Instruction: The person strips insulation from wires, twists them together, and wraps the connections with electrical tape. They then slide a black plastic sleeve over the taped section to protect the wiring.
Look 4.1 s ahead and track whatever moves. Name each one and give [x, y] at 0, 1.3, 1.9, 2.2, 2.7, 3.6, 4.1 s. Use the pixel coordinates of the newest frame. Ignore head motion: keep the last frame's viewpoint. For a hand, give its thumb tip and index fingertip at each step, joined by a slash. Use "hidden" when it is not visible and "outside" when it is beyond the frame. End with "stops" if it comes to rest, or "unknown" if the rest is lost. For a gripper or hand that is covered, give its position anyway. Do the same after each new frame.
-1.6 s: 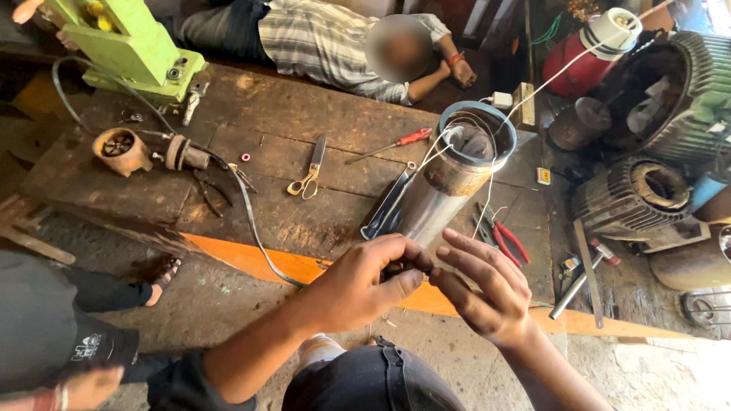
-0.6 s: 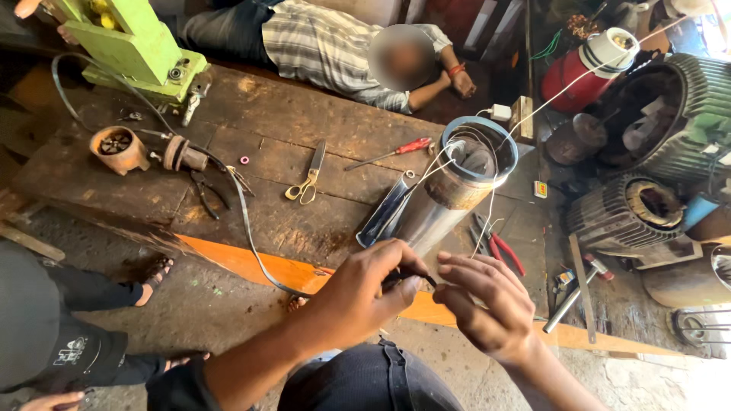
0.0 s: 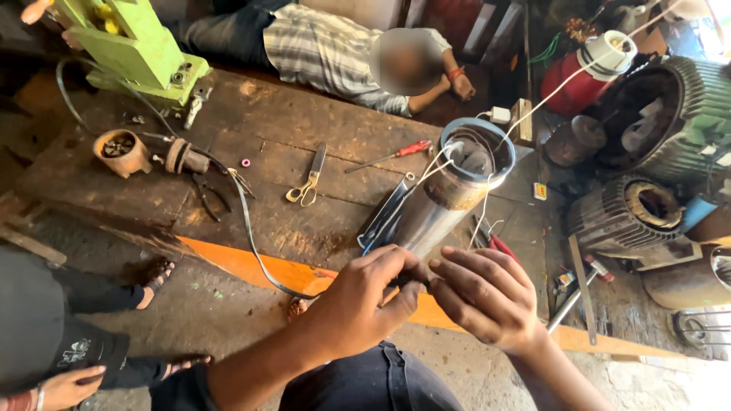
black electrical tape roll: hidden hidden hidden [457, 262] [449, 263] [444, 283] [448, 310]
flat black power cable: [250, 236] [250, 238] [253, 231] [249, 229] [245, 242] [241, 248] [246, 249]
white lead wire: [484, 209] [485, 198] [466, 219] [467, 219] [470, 218] [475, 211] [489, 222]
left hand: [419, 291]/[415, 274] [418, 282]/[428, 258] [424, 260]/[414, 242] [409, 237]/[397, 239] [380, 278]/[376, 261] [404, 266]/[401, 254] [391, 295]/[387, 284]
right hand: [433, 287]/[434, 282] [449, 263]/[435, 247] [426, 270]/[429, 274] [408, 344]/[415, 351] [446, 277]/[451, 266] [446, 307]/[437, 303] [467, 325]/[451, 322]

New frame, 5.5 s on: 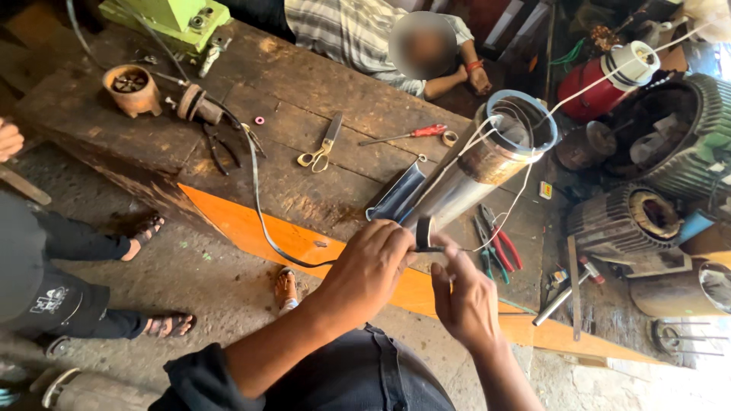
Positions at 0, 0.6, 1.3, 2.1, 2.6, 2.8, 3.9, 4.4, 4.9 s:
black electrical tape roll: [424, 233] [425, 232] [430, 228] [435, 221] [437, 220] [433, 222] [453, 228] [465, 237] [463, 249]
flat black power cable: [259, 213] [256, 223] [263, 210] [278, 195] [288, 187] [282, 191] [250, 218] [249, 218] [240, 224]
white lead wire: [514, 205] [507, 208] [501, 203] [503, 208] [489, 205] [481, 208] [498, 187] [494, 185] [497, 199]
left hand: [414, 256]/[407, 249] [432, 251]/[414, 243] [434, 249]/[414, 242] [437, 247]/[424, 234] [427, 248]/[409, 238] [425, 240]/[407, 237] [436, 253]/[431, 235] [434, 241]/[435, 227] [434, 233]/[423, 227]
right hand: [438, 270]/[448, 251] [451, 281]/[470, 272] [445, 271]/[460, 272] [437, 270]/[449, 265] [462, 267]/[475, 261] [441, 263]/[454, 256] [488, 253]/[506, 245] [502, 255]/[515, 244] [476, 259]/[495, 248]

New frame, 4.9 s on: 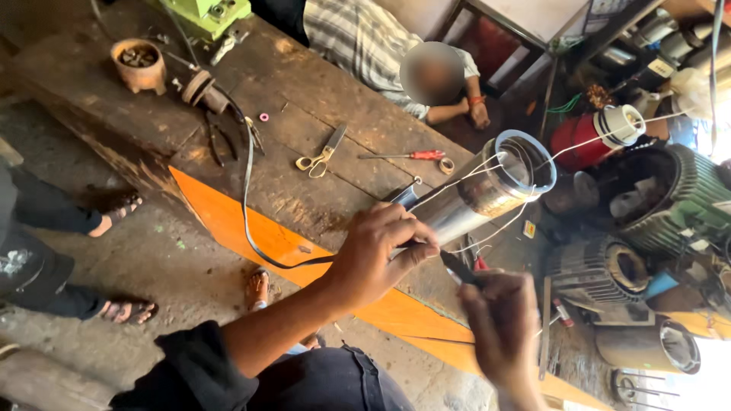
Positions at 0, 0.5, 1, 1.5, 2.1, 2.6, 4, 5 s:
black electrical tape roll: [460, 269] [452, 261] [481, 263] [449, 253] [468, 273] [488, 294] [395, 228] [397, 194]
flat black power cable: [244, 211] [247, 211] [263, 202] [253, 209] [248, 217] [252, 207] [229, 137] [216, 144]
white lead wire: [503, 226] [509, 221] [512, 215] [510, 218] [500, 221] [503, 216] [504, 174] [501, 185]
left hand: [436, 250]/[426, 242] [444, 258]/[433, 249] [453, 295]/[446, 275] [459, 253]/[442, 234] [459, 244]/[454, 242] [432, 259]/[434, 247] [377, 218]/[390, 196] [388, 220]/[380, 210]
right hand: [472, 282]/[493, 274] [453, 276]/[460, 265] [500, 281]/[509, 255] [459, 264]/[454, 249] [453, 305]/[447, 295] [523, 300]/[501, 270] [392, 243]/[396, 241] [419, 250]/[442, 237]

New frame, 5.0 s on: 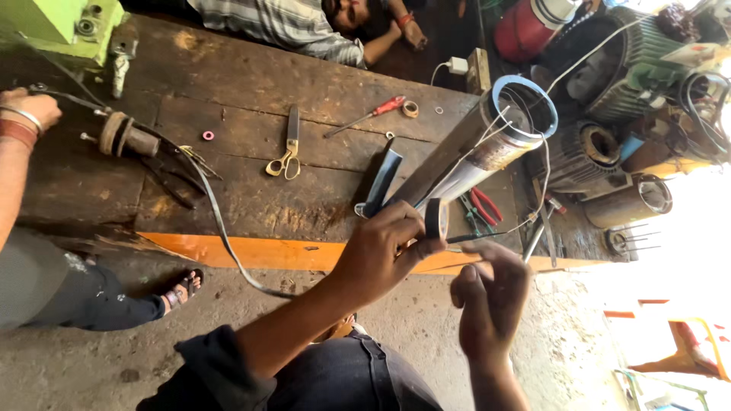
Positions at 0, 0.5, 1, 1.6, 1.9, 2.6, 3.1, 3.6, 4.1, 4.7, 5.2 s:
black electrical tape roll: [435, 219] [445, 242] [444, 241] [440, 216] [461, 246] [463, 234] [444, 209] [471, 206] [471, 249] [477, 234] [463, 213]
flat black power cable: [224, 237] [231, 226] [239, 224] [228, 231] stops
white lead wire: [545, 188] [540, 186] [535, 190] [530, 191] [530, 184] [521, 179] [519, 179] [530, 179] [519, 188] [519, 176] [519, 174]
left hand: [438, 250]/[423, 240] [429, 247]/[432, 227] [434, 240]/[427, 230] [444, 236]/[420, 232] [439, 249]/[439, 233] [433, 243]/[437, 228] [449, 232]/[435, 226] [445, 239]/[442, 227] [451, 232]/[437, 225] [455, 220]/[443, 216] [456, 213]/[442, 210]
right hand: [474, 266]/[492, 247] [470, 271]/[486, 255] [449, 260]/[466, 249] [447, 265]/[463, 265] [493, 267]/[505, 257] [497, 261]/[509, 242] [460, 250]/[474, 246] [505, 260]/[517, 244] [494, 247]/[513, 250] [494, 234]/[510, 226] [467, 242]/[483, 238]

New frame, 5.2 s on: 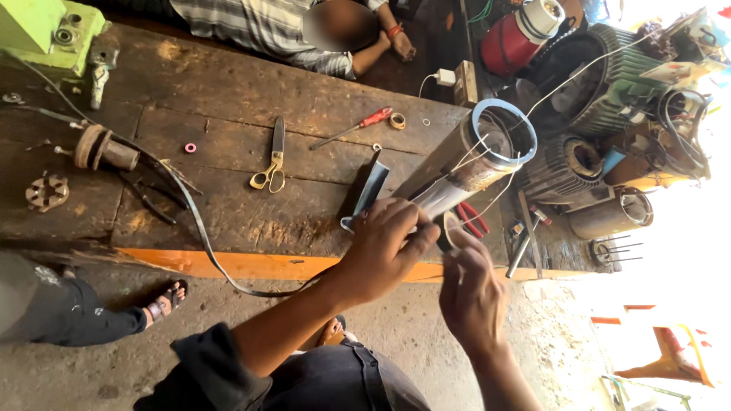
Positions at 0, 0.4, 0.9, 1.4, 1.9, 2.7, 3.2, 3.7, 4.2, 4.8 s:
black electrical tape roll: [447, 232] [443, 218] [454, 266] hidden hidden [422, 238] stops
flat black power cable: [209, 249] [213, 254] [229, 275] [258, 298] [298, 328] [349, 314] [303, 307] [328, 304] [339, 325] [299, 298]
white lead wire: [500, 194] [503, 199] [507, 206] [527, 234] [548, 263] [548, 227] [557, 214] [515, 208] stops
left hand: [439, 233]/[426, 230] [445, 242]/[427, 245] [461, 250]/[436, 245] [454, 239]/[451, 241] [495, 291]/[487, 272] [543, 180]/[530, 164] [534, 168]/[542, 164] [490, 190]/[499, 178] [508, 195]/[514, 175] [519, 299]/[520, 294]
right hand: [451, 261]/[467, 257] [486, 249]/[493, 232] [451, 273]/[449, 243] [475, 302]/[456, 294] [419, 252]/[420, 236] [432, 278]/[417, 262] [464, 313]/[455, 278] [492, 345]/[507, 293] [488, 323]/[481, 307] [480, 313]/[482, 310]

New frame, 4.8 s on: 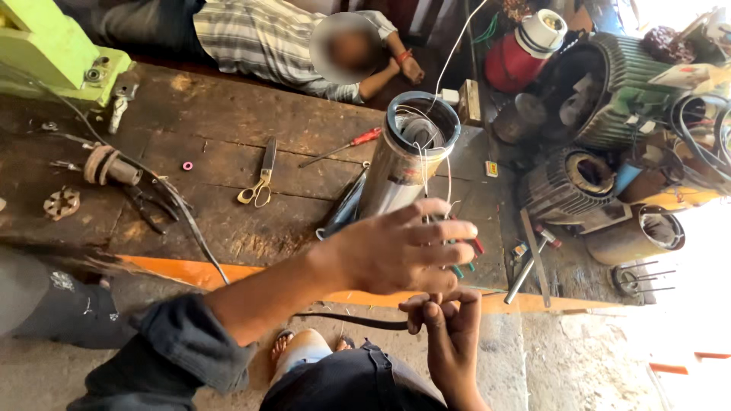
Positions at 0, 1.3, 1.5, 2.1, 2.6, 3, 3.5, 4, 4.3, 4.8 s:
flat black power cable: [217, 268] [170, 265] [170, 265] [170, 265] [170, 265] [170, 265] [242, 272] [214, 266] [173, 174] [220, 186]
white lead wire: [449, 183] [421, 187] [421, 187] [421, 187] [421, 187] [421, 187] [407, 182] [401, 187] [409, 161] [414, 151]
long white lead wire: [455, 48] [525, 106] [492, 79] [510, 135] [504, 92] [464, 175] [398, 199] [401, 191] [411, 180] [370, 161]
left hand: [444, 273]/[447, 268] [454, 99]/[437, 100] [452, 102]/[440, 98] [453, 147]/[455, 142] [454, 147]/[458, 138] [418, 145]/[421, 141] [416, 143]/[413, 132] [424, 142]/[427, 124] [377, 249]/[394, 239] [405, 264]/[409, 256]
right hand: [434, 301]/[437, 299] [659, 84]/[676, 55] [604, 138]/[639, 83] [553, 152]/[544, 131] [552, 68]/[553, 57] [504, 216]/[500, 205] [370, 242]/[372, 242] [376, 235]/[377, 235] [387, 276]/[396, 271] [467, 213]/[452, 218]

